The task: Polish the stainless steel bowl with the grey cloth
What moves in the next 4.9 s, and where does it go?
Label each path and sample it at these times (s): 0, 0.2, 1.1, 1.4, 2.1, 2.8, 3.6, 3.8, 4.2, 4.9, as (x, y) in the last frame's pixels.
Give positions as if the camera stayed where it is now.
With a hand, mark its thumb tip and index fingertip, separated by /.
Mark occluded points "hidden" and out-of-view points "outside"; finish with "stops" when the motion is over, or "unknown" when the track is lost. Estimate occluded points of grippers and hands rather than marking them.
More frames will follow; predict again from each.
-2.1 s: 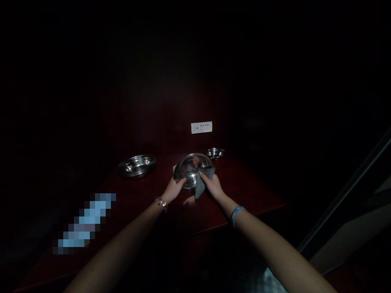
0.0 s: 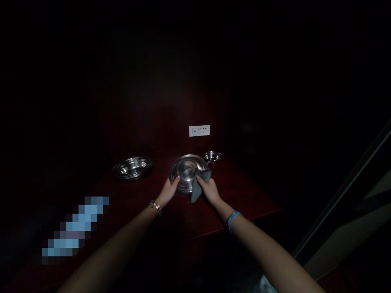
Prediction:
left hand: (180, 174)/(181, 171) (183, 176)/(184, 172) (184, 176)/(186, 174) (191, 185)/(193, 176) (183, 178)/(185, 174) (176, 170)/(181, 169) (187, 179)/(188, 174) (186, 181)/(187, 176) (186, 180)/(187, 176) (184, 176)/(180, 165)

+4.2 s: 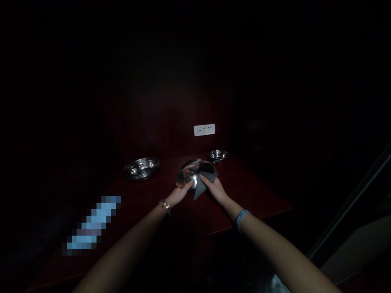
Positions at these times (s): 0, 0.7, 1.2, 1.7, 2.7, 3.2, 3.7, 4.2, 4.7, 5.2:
left hand: (193, 180)/(194, 175) (190, 175)/(186, 164) (195, 183)/(195, 174) (192, 180)/(194, 174) (194, 181)/(193, 172) (188, 177)/(188, 173) (181, 170)/(184, 166) (192, 180)/(191, 173) (186, 174)/(186, 166) (184, 172)/(186, 167)

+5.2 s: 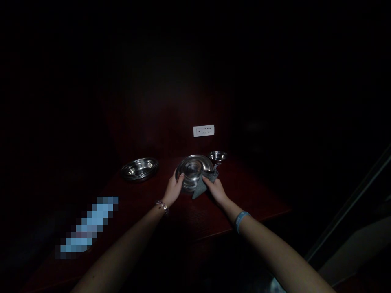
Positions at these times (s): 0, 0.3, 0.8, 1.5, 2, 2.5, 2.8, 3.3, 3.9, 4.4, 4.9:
left hand: (183, 172)/(185, 168) (183, 172)/(184, 167) (185, 173)/(184, 166) (190, 181)/(193, 177) (187, 174)/(186, 167) (189, 177)/(190, 173) (188, 177)/(190, 173) (186, 174)/(188, 171) stops

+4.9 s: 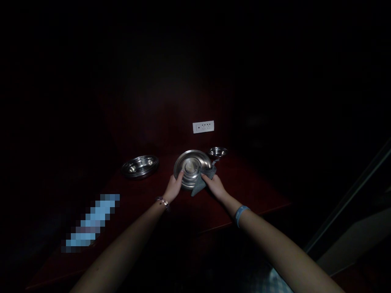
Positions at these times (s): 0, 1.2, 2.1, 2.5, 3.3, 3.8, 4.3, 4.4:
grey cloth: (202, 180) (204, 178) (207, 176) stops
left hand: (184, 169)/(187, 169) (185, 169)/(188, 166) (189, 173)/(192, 170) (194, 177)/(196, 173) (184, 168)/(183, 162) (187, 172)/(189, 169) (185, 168)/(187, 164) (191, 173)/(186, 163)
right hand: (201, 173)/(200, 177) (202, 172)/(201, 175) (206, 169)/(204, 172) (203, 172)/(203, 171) (206, 169)/(205, 170) (205, 170)/(204, 176) (206, 170)/(205, 176) (208, 169)/(206, 173)

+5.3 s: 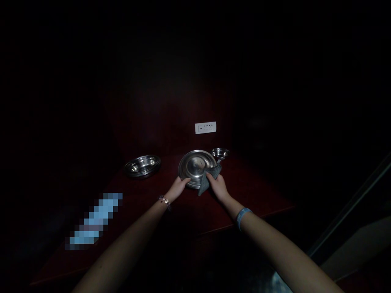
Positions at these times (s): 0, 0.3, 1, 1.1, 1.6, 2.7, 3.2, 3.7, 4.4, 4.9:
left hand: (191, 176)/(192, 171) (186, 173)/(187, 171) (184, 169)/(185, 167) (183, 168)/(184, 167) (182, 169)/(182, 166) (182, 169)/(183, 167) (182, 170)/(184, 167) (183, 169)/(185, 167) (185, 168)/(186, 166) (192, 175)/(193, 169)

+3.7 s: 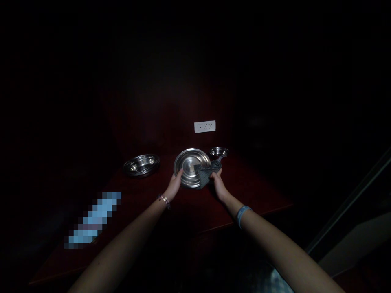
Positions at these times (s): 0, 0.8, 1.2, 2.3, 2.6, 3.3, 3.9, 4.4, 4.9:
left hand: (182, 168)/(184, 166) (184, 167)/(185, 165) (191, 173)/(192, 168) (191, 177)/(193, 173) unknown

